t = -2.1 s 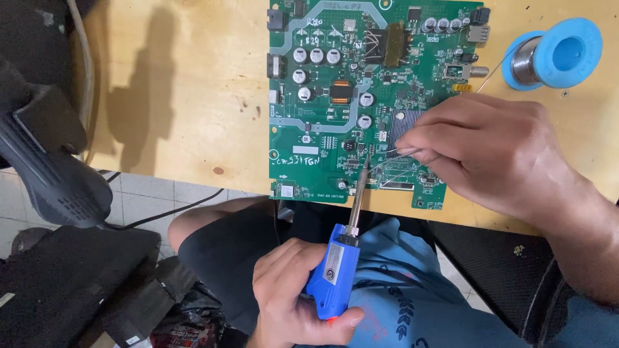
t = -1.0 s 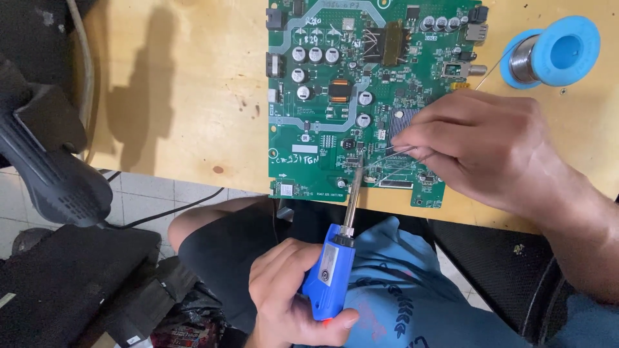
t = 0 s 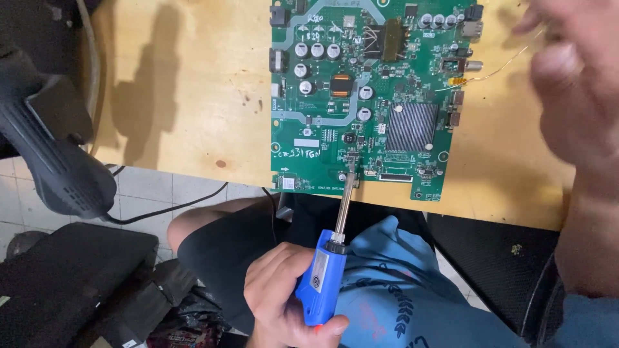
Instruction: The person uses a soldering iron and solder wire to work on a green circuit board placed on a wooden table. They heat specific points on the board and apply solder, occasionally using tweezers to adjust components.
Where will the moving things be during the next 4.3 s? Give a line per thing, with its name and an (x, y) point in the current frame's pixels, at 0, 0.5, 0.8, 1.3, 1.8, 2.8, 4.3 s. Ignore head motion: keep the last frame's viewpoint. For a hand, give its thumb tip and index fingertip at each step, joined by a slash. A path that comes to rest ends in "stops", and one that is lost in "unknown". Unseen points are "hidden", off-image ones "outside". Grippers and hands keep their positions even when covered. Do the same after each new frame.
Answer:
blue soldering iron: (329, 261) (335, 256) (336, 252) (335, 249) (335, 249) (335, 247) (341, 241)
metal tweezers: (440, 116) (412, 149) (411, 149) (409, 148) (409, 150) (410, 145) (411, 144)
left hand: (345, 319)/(323, 258) (353, 314)/(328, 254) (353, 309)/(331, 252) (353, 304)/(330, 249) (352, 305)/(329, 248) (353, 303)/(329, 247) (362, 292)/(334, 239)
right hand: (552, 47)/(526, 25) (429, 159)/(427, 148) (429, 158)/(429, 150) (425, 160)/(426, 148) (425, 158)/(427, 153) (426, 155)/(430, 149) (424, 156)/(431, 144)

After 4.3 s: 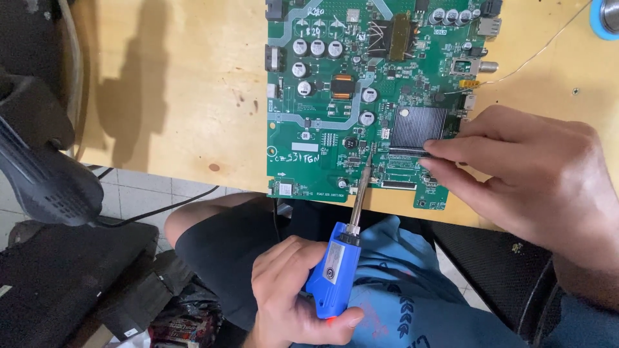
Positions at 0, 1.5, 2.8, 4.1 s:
right hand: (430, 163)/(437, 151) (429, 168)/(432, 157) (444, 158)/(446, 138) (430, 156)/(433, 140)

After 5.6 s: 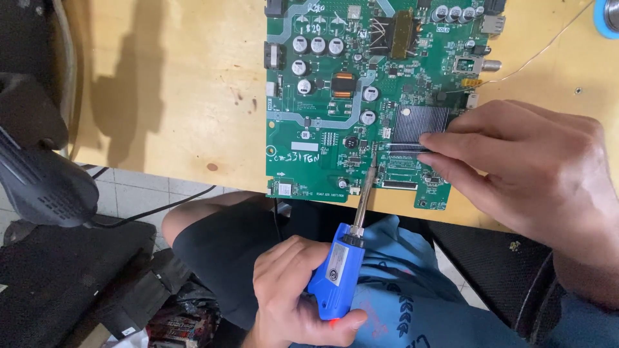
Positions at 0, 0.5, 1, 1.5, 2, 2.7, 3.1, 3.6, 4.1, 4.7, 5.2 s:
blue soldering iron: (343, 257) (343, 256) (343, 256) (343, 256) (340, 256) (344, 256) (342, 254) (332, 251) (324, 255) (331, 253) (335, 256)
left hand: (365, 317)/(336, 250) (366, 315)/(337, 249) (365, 315)/(337, 251) (366, 315)/(337, 251) (362, 314)/(334, 252) (367, 316)/(337, 251) (364, 316)/(336, 251) (336, 308)/(330, 250) (327, 316)/(322, 253) (338, 314)/(325, 250) (345, 320)/(334, 255)

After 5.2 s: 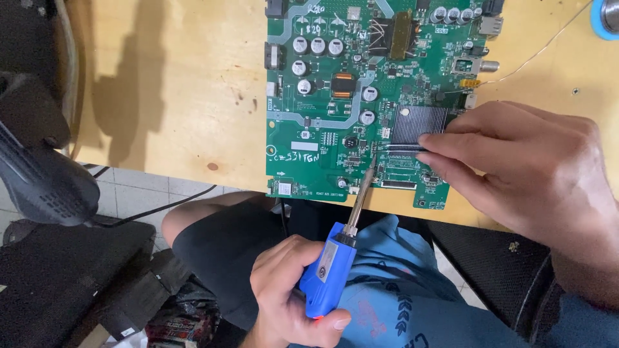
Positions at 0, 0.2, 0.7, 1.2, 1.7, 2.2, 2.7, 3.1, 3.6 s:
blue soldering iron: (335, 255) (336, 254) (336, 254) (337, 254) (336, 253) (336, 252) (336, 253) (333, 260) (319, 268)
left hand: (344, 318)/(333, 254) (345, 314)/(331, 254) (346, 315)/(333, 252) (348, 316)/(334, 253) (346, 314)/(333, 250) (346, 314)/(331, 252) (348, 312)/(334, 250) (345, 321)/(330, 256) (328, 337)/(314, 263)

